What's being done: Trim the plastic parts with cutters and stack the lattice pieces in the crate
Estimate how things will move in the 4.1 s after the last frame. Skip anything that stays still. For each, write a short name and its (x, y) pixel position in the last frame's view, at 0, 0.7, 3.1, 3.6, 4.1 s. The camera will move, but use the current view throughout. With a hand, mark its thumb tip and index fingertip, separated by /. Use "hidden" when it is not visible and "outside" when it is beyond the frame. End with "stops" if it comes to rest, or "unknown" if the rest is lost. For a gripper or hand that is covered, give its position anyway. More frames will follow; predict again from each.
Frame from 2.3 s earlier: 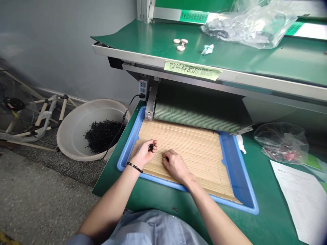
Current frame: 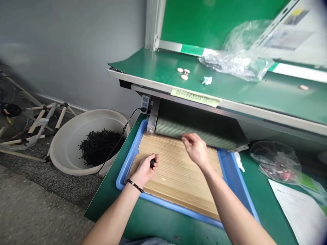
right hand: (184, 138)/(181, 137) (185, 134)/(189, 125) unknown

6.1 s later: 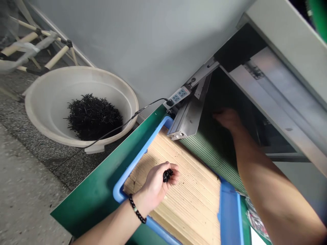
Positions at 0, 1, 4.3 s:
bunch of small black plastic parts: (167, 175) outside hidden
left hand: (172, 164)/(177, 167) outside unknown
right hand: (213, 113)/(214, 112) outside unknown

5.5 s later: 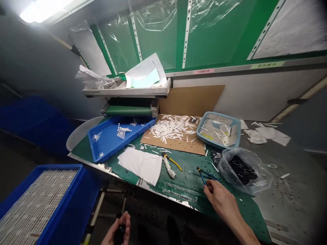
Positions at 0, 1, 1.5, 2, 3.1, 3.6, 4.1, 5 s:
bunch of small black plastic parts: (120, 233) (124, 158) (130, 160) (135, 162) (139, 157) (145, 161) (147, 157) (145, 156)
blue-handled cutters: (204, 175) (165, 135) stops
yellow cutters with white-wrapped handle: (170, 164) (167, 158) (164, 143) stops
small red and dark scraper card: hidden hidden hidden (194, 119) (193, 154) (255, 230) (192, 161) outside
left hand: (122, 223)/(125, 212) (129, 156)/(132, 155) unknown
right hand: (204, 186)/(205, 187) (166, 162)/(166, 161) (187, 116)/(190, 114) (193, 118)/(192, 112) (198, 154)/(194, 153) (270, 236)/(257, 228) (193, 162)/(192, 162) (211, 232)/outside

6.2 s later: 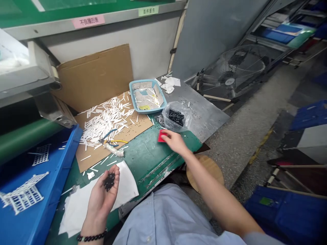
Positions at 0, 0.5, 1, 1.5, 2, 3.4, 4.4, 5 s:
bunch of small black plastic parts: (109, 181) (116, 186) (136, 163) (143, 151) (152, 145) stops
blue-handled cutters: (108, 137) (108, 137) (108, 137) (108, 137) (108, 137) (106, 139) (107, 127) (158, 160)
small red and dark scraper card: (162, 136) (191, 141) (204, 135) (229, 133) (177, 139) (144, 124) stops
left hand: (108, 174)/(112, 165) (117, 177)/(120, 168) (141, 154)/(144, 150) (146, 141)/(149, 139) unknown
right hand: (163, 135)/(161, 132) (194, 140)/(192, 138) (208, 132)/(205, 131) (224, 134)/(222, 133) (181, 138)/(179, 137) (113, 134)/(111, 136) (116, 124)/(114, 123) (161, 172)/(154, 159)

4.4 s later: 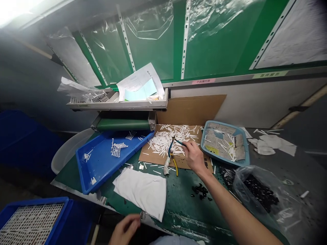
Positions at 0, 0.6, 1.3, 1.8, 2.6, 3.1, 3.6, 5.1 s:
blue-handled cutters: (175, 144) (206, 211) (261, 238) (244, 226) (225, 213) (215, 218) (216, 223) (216, 226)
single small black plastic part: hidden hidden hidden (206, 193) (191, 194) (205, 200) (205, 206) (197, 207)
right hand: (183, 147)/(181, 144) (202, 227)/(199, 206) (263, 239)/(243, 226) (248, 228)/(229, 222) (234, 220)/(211, 211) (209, 219)/(208, 227) (212, 224)/(211, 222) (214, 231)/(214, 210)

